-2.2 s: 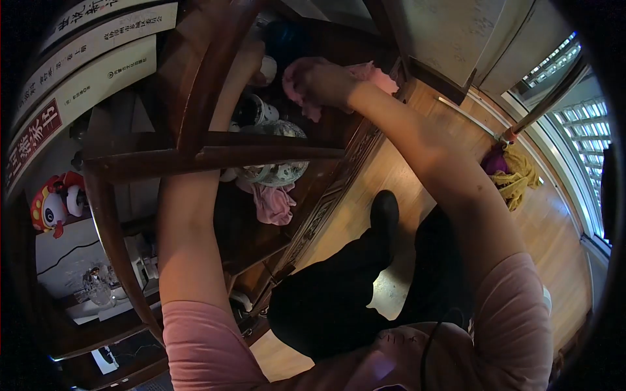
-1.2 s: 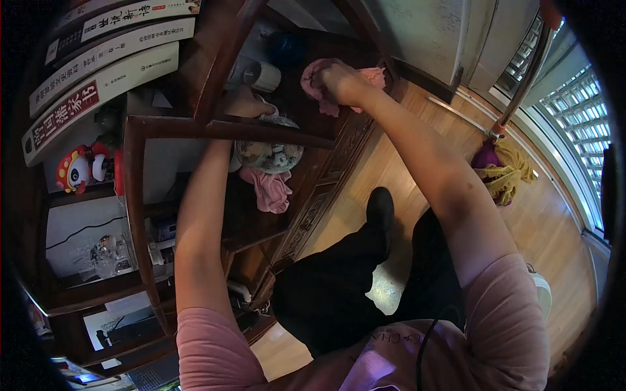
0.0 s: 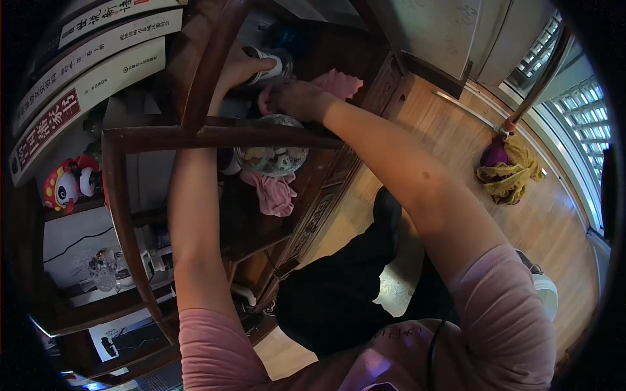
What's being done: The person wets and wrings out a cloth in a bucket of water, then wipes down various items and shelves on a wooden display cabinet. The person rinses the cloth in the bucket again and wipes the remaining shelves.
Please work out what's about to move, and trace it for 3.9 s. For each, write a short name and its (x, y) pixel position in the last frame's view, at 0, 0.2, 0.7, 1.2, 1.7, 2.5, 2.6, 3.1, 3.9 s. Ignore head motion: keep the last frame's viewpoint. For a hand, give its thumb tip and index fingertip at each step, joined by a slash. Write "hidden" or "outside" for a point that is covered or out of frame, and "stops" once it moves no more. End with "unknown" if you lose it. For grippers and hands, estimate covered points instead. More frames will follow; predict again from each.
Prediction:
salmon-pink cloth: (323, 88) (327, 85) (352, 57) (351, 58) (346, 121) (404, 183) (406, 183) (428, 183) (432, 249)
round glass jar with ornaments: (273, 147) (273, 147) (273, 147) (273, 147) (273, 150) (355, 91) (345, 64) (334, 42) (327, 47)
black and white cup: (268, 66) (263, 72) (280, 79) (273, 82) stops
left hand: (272, 62)/(248, 49) (262, 66)/(234, 53) (290, 81)/(267, 69) (255, 125)/(244, 122) (288, 174)/(272, 173) (374, 125)/(356, 117) (365, 86)/(347, 79) (341, 48)/(329, 41) (360, 245)/(352, 237)
right hand: (281, 111)/(273, 110) (293, 110)/(285, 109) (356, 73)/(352, 73) (354, 68)/(348, 67) (353, 138)/(349, 139) (400, 183)/(397, 183) (402, 180)/(400, 178) (444, 154)/(434, 153) (453, 236)/(432, 215)

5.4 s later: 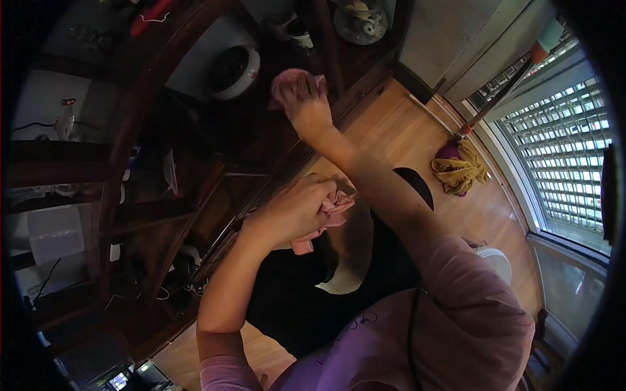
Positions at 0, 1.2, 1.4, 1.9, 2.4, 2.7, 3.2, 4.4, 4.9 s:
salmon-pink cloth: (291, 86) (400, 35) (374, 93) (322, 147) (290, 167) (281, 180) (254, 199) (269, 214) (259, 233)
pale pink cloth: (326, 214) (350, 219) (343, 216) (317, 241) (207, 373) outside (219, 325) (210, 291) (204, 292)
left hand: (322, 214)/(323, 201) (318, 223)/(322, 206) (310, 223)/(314, 208) (308, 241)/(300, 230) (189, 363)/(182, 346) outside/(203, 382) (215, 314)/(211, 306) (214, 274)/(216, 272) (216, 275)/(216, 271)
right hand: (289, 104)/(283, 86) (407, 42)/(405, 36) (381, 85)/(376, 79) (323, 145)/(333, 134) (284, 167)/(299, 150) (270, 188)/(279, 166) (261, 204)/(247, 192) (263, 199)/(266, 197) (261, 233)/(260, 220)

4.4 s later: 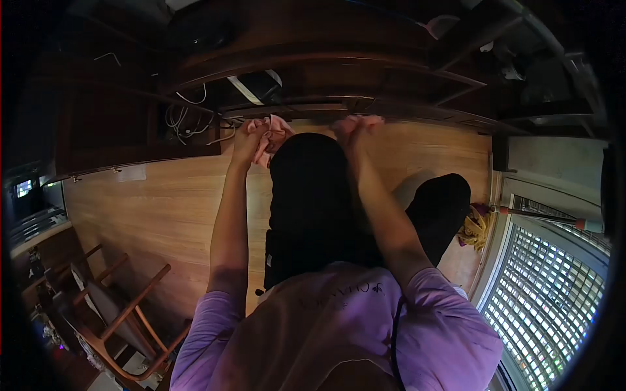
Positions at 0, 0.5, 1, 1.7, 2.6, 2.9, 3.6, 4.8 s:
salmon-pink cloth: (359, 124) (364, 131) (310, 97) (403, 150) (410, 81) (403, 115) (418, 143) (435, 133)
pale pink cloth: (272, 137) (264, 130) (262, 120) (290, 105) (326, 126) (367, 121) (339, 95) (364, 115)
thin black cord: hidden hidden hidden hidden (412, 80) (397, 111) hidden hidden
left hand: (264, 125)/(265, 124) (262, 129)/(262, 124) (256, 79)/(257, 97) (270, 61)/(275, 80) (338, 101)/(330, 88) (373, 111)/(369, 97) (351, 55)/(348, 48) (364, 107)/(371, 96)
right hand: (371, 110)/(368, 109) (371, 133)/(376, 123) (307, 116)/(303, 101) (408, 151)/(418, 149) (406, 108)/(421, 91) (411, 144)/(424, 122) (425, 147)/(429, 141) (439, 132)/(452, 134)

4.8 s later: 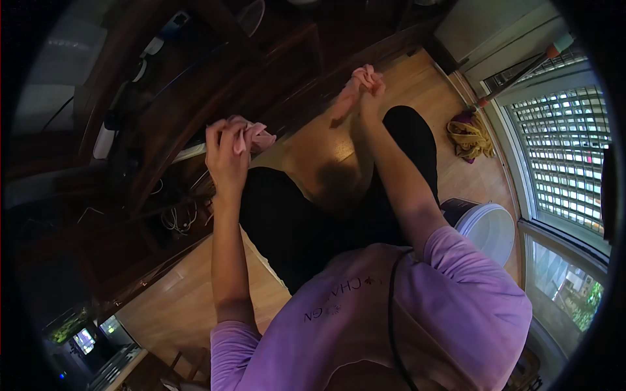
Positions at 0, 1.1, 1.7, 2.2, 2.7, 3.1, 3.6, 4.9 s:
salmon-pink cloth: (357, 90) (246, 146) (185, 182) (187, 181) (220, 190) (293, 135) (202, 183) (382, 67)
pale pink cloth: (251, 138) (230, 190) (216, 202) (198, 231) (200, 232) (208, 219) (210, 216) (231, 245)
left hand: (250, 131)/(242, 122) (221, 188)/(219, 182) (194, 202)/(203, 191) (176, 232)/(182, 223) (180, 231)/(186, 223) (185, 219)/(193, 209) (187, 211)/(192, 201) (214, 236)/(221, 229)
right hand: (360, 86)/(372, 78) (250, 153)/(246, 147) (200, 192)/(185, 192) (202, 189)/(193, 190) (202, 201)/(198, 202) (295, 143)/(291, 142) (217, 193)/(207, 195) (389, 77)/(387, 79)

